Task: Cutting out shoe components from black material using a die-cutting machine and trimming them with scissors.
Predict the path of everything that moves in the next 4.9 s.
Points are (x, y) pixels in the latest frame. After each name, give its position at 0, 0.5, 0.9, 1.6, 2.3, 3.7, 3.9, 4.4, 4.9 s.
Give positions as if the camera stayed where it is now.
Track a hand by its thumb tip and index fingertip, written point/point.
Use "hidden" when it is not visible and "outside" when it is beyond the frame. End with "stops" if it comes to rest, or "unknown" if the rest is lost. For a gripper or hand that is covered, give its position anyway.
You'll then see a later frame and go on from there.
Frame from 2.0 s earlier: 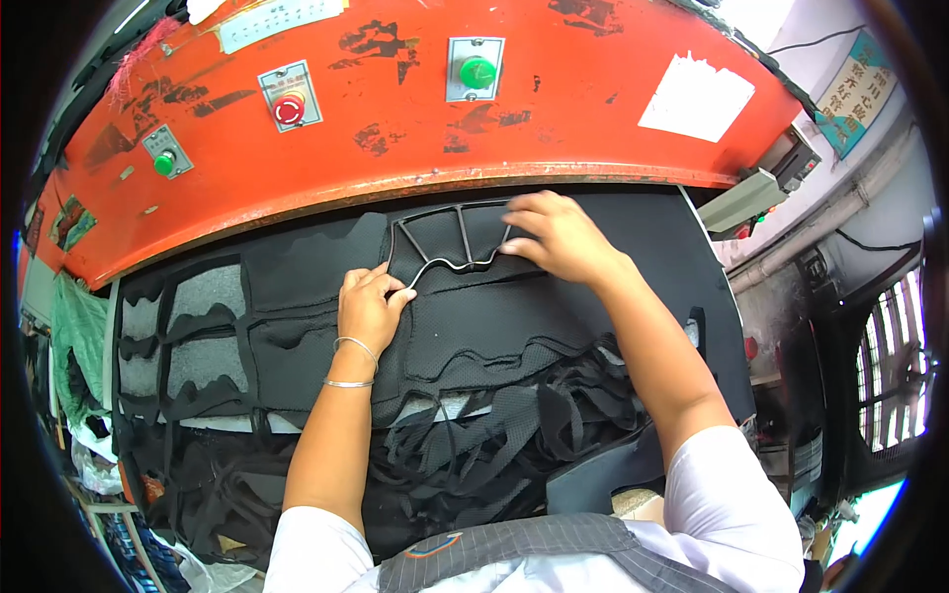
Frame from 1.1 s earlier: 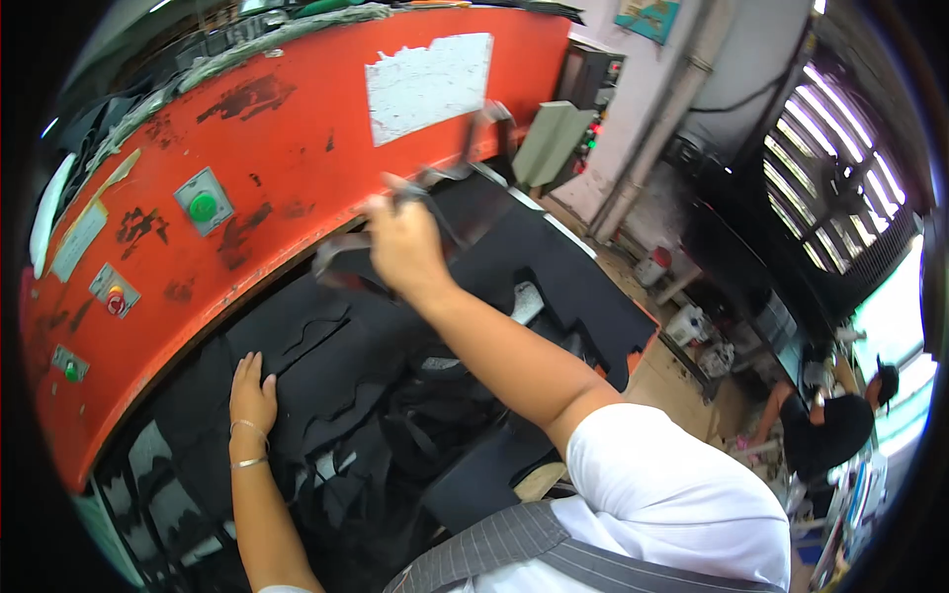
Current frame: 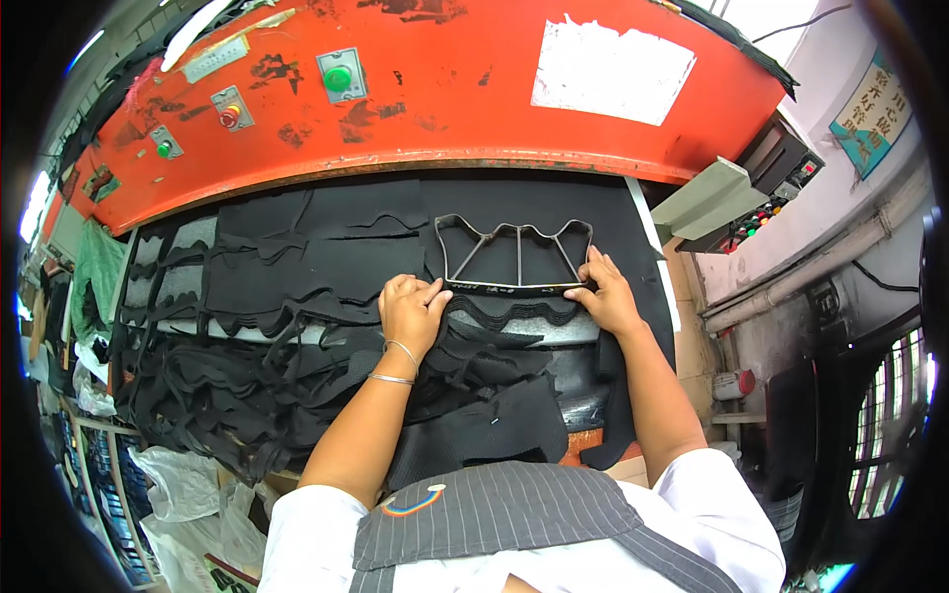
metal cutting die: (515, 255) (506, 230) (492, 191) hidden hidden (537, 244) (462, 378) (443, 392) (443, 392)
stack of black cut pieces: hidden hidden hidden hidden hidden (386, 263) (402, 257) (364, 265) (248, 396)
stack of black cut pieces: hidden hidden hidden hidden hidden (445, 274) (445, 274) (485, 255) (487, 256)
black scrap material lattice: (267, 378) (267, 378) (267, 378) (267, 378) (263, 262) (229, 349) stops
left hand: (448, 296)/(438, 284) (452, 272)/(443, 261) (253, 186)/(235, 177) (163, 155)/(145, 159) (371, 303)/(361, 305) (376, 266)/(369, 238) (389, 261)/(381, 227) (386, 280)/(376, 259) (237, 401)/(236, 367)
right hand: (569, 294)/(585, 278) (566, 275)/(580, 252) (524, 209)/(541, 176) (324, 158)/(322, 122) (455, 318)/(452, 306) (548, 330)/(542, 318) (509, 432)/(521, 406) (497, 270)/(507, 232) (518, 280)/(517, 234)

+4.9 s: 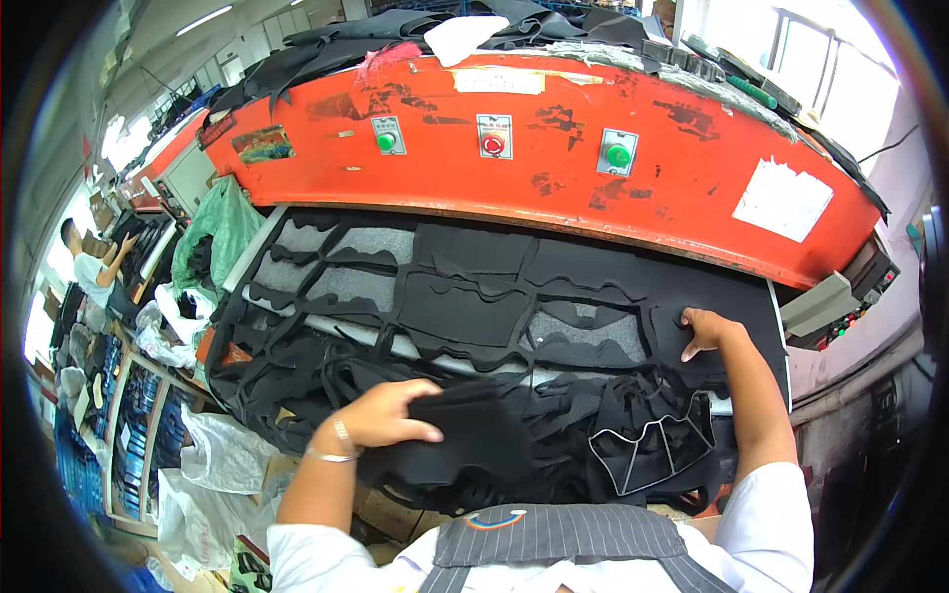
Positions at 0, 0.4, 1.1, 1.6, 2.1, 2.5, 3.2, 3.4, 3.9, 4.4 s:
stack of black cut pieces: (452, 437) (462, 330) (451, 296) (357, 429) (421, 511) (367, 445) (386, 278) (394, 277) (443, 269) (452, 262)
stack of black cut pieces: (690, 338) (685, 336) (682, 329) (637, 365) hidden hidden hidden hidden hidden hidden
left hand: (438, 442)/(439, 405) (455, 323)/(456, 291) (480, 324)/(476, 297) (364, 443)/(345, 462) (430, 515)/(382, 508) (417, 531)/(414, 524) (423, 589)/(427, 591) outside outside outside
right hand: (687, 362)/(686, 323) (685, 363)/(683, 328) (696, 344)/(695, 307) (655, 358)/(646, 328) (441, 559)/(370, 480) (364, 451)/(316, 396) (407, 334)/(386, 300) (403, 334)/(384, 301) (450, 304)/(440, 266) (446, 277)/(441, 240)

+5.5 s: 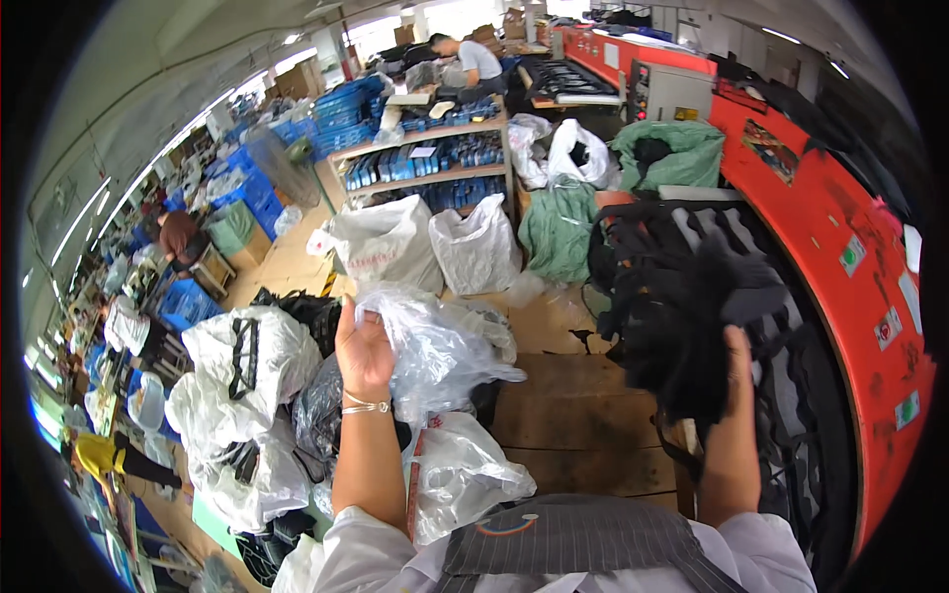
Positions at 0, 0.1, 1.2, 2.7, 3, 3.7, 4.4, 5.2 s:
clear plastic bag: (427, 353) (489, 342) (565, 333) (642, 325) (509, 366) (701, 298) (697, 378) (688, 377)
stack of black cut pieces: (704, 326) (654, 339) (644, 380) (577, 333) (509, 402) (703, 301) (688, 360) (676, 362)
stack of black cut pieces: hidden hidden hidden (842, 508) (842, 508) (830, 455) (826, 459) (814, 340)
left hand: (346, 295)/(365, 281) (389, 272)/(417, 264) (519, 323)/(524, 306) (577, 396)/(585, 388) (492, 333)/(491, 325) (661, 204)/(684, 233) (705, 409)/(699, 418) (708, 413)/(704, 423)
right hand: (725, 326)/(703, 314) (664, 337)/(642, 316) (659, 360)/(628, 352) (575, 315)/(574, 311) (552, 357)/(550, 341) (835, 452)/(838, 465) (833, 455)/(835, 471) (808, 351)/(816, 353)

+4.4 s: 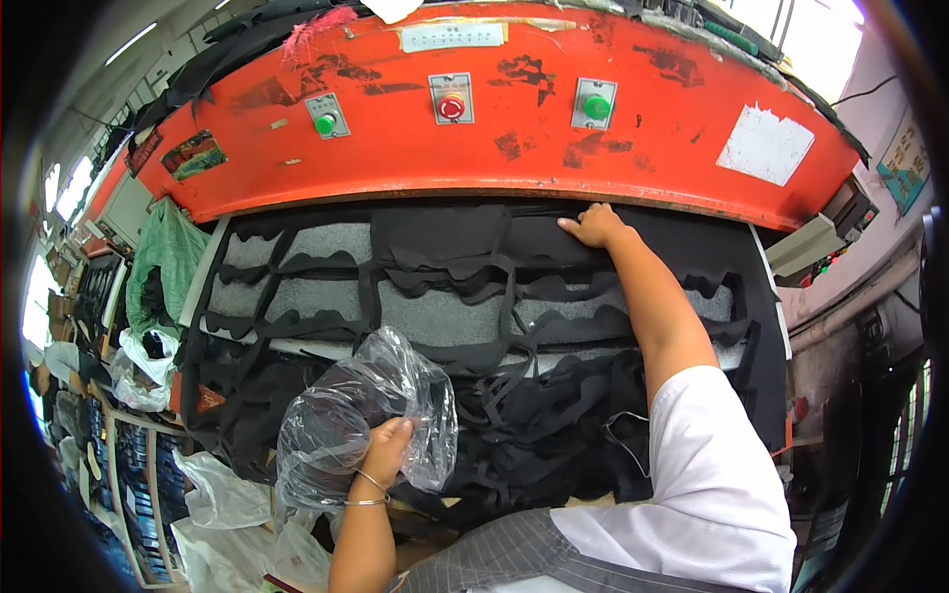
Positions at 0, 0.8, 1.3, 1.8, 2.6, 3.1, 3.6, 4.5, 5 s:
clear plastic bag: (368, 423) (365, 427) (405, 402) (394, 405) (206, 522) (320, 579) (307, 579) (280, 580) outside
stack of black cut pieces: (344, 430) (345, 437) (382, 413) (374, 419) (213, 541) hidden hidden hidden hidden
stack of black cut pieces: (560, 240) (369, 276) (487, 205) (472, 200) (303, 316) outside (345, 584) outside outside
left hand: (408, 424)/(419, 424) (415, 418)/(427, 420) (441, 403)/(446, 392) (443, 395)/(447, 383) (170, 556)/(172, 541) (246, 564)/(252, 559) (302, 588)/(302, 571) (362, 574)/(331, 571) unknown
right hand: (561, 222)/(584, 216) (393, 261)/(409, 236) (482, 206)/(497, 199) (484, 192)/(496, 189) (359, 284)/(345, 252) (255, 518)/(228, 507) (336, 576)/(329, 568) (268, 587)/(247, 569) outside

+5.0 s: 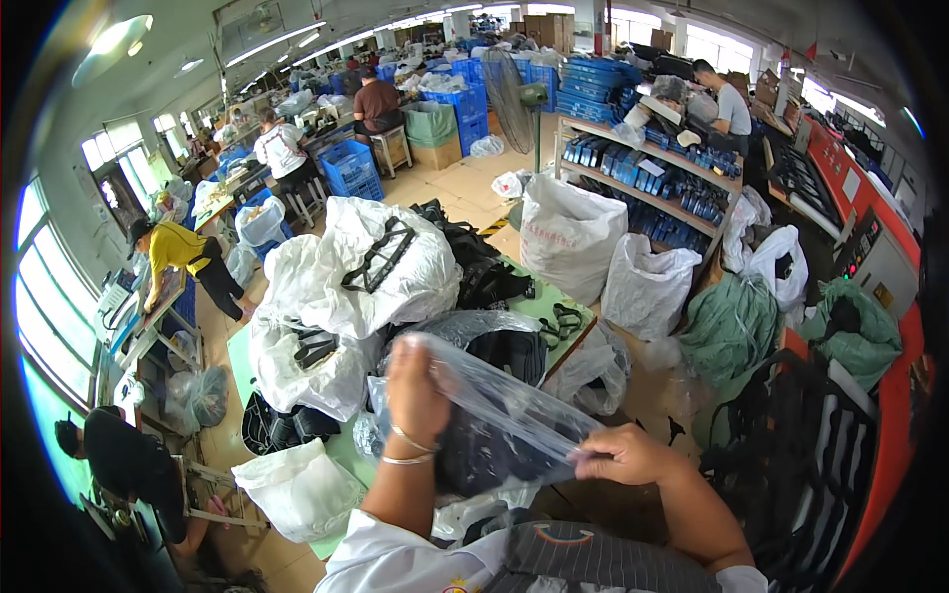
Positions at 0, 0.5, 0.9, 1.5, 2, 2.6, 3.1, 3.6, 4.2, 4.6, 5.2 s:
clear plastic bag: (497, 423) (406, 327) hidden hidden hidden hidden hidden hidden hidden hidden hidden
stack of black cut pieces: (489, 445) (406, 340) hidden hidden hidden hidden hidden hidden hidden hidden hidden
black scrap material lattice: (786, 467) (786, 467) (786, 467) (786, 467) (786, 467) (786, 467) outside outside outside hidden outside
left hand: (420, 341)/(421, 345) (357, 296)/(361, 280) (756, 325)/(766, 319) (797, 347)/(801, 339) (782, 408)/(784, 376) unknown
right hand: (583, 478)/(568, 463) (622, 438)/(619, 431) (683, 493)/(685, 486) unknown

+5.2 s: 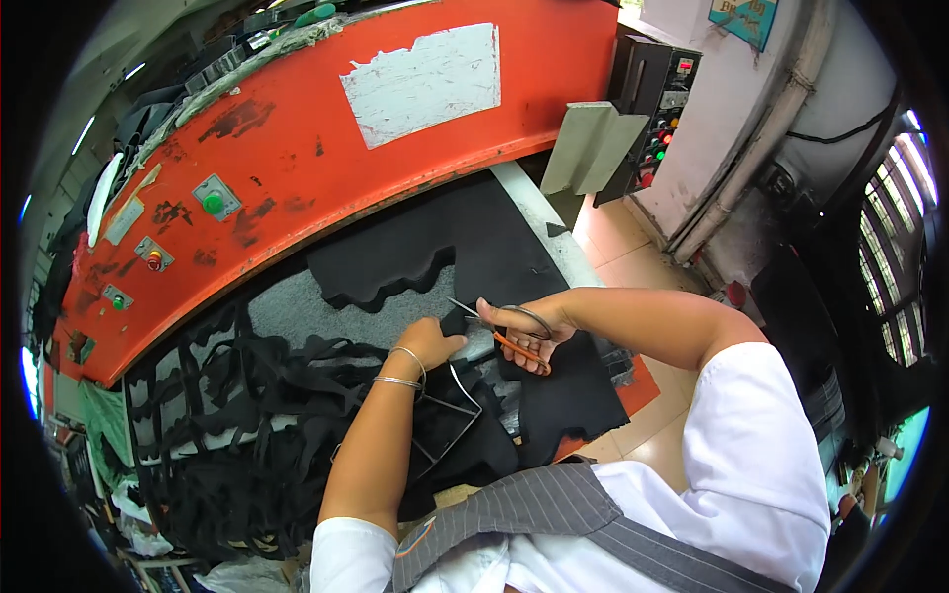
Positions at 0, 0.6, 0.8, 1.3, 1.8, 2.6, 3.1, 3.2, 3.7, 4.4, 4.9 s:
orange-handled scissors: (501, 331) (497, 328) (510, 334) (577, 360) (633, 339) (628, 365) (634, 301) (623, 289) (581, 274) (480, 382) (424, 461)
black scrap material lattice: (267, 430) (252, 448) (238, 436) (254, 437) (257, 421) (263, 424) (263, 424) (263, 424) (263, 424) (209, 463) (185, 483)
black material sheet: (474, 245) (474, 245) (474, 245) (474, 245) (516, 276) (491, 253) (497, 262) (500, 262) (494, 260) (462, 265) (462, 265)
black notched offcut: (467, 452) (467, 452) (467, 452) (461, 458) (430, 451) hidden hidden hidden hidden (409, 477) (409, 477)
left hand: (459, 340)/(433, 334) (447, 331)/(441, 326) (410, 347)/(399, 335) (513, 451)/(512, 419) (481, 431)/(479, 411) (559, 291)/(555, 276) (470, 273)/(450, 267) (463, 265)/(449, 273) (476, 272)/(455, 273) (291, 441)/(276, 427) (318, 458)/(309, 454)
right hand: (481, 302)/(514, 359) (481, 312)/(506, 357) (487, 343)/(530, 357) (571, 401)/(596, 374) (623, 376)/(633, 357) (615, 404)/(613, 378) (635, 323)/(645, 314) (628, 310)/(633, 299) (585, 292)/(594, 285) (512, 403)/(493, 369) (438, 452)/(431, 446)

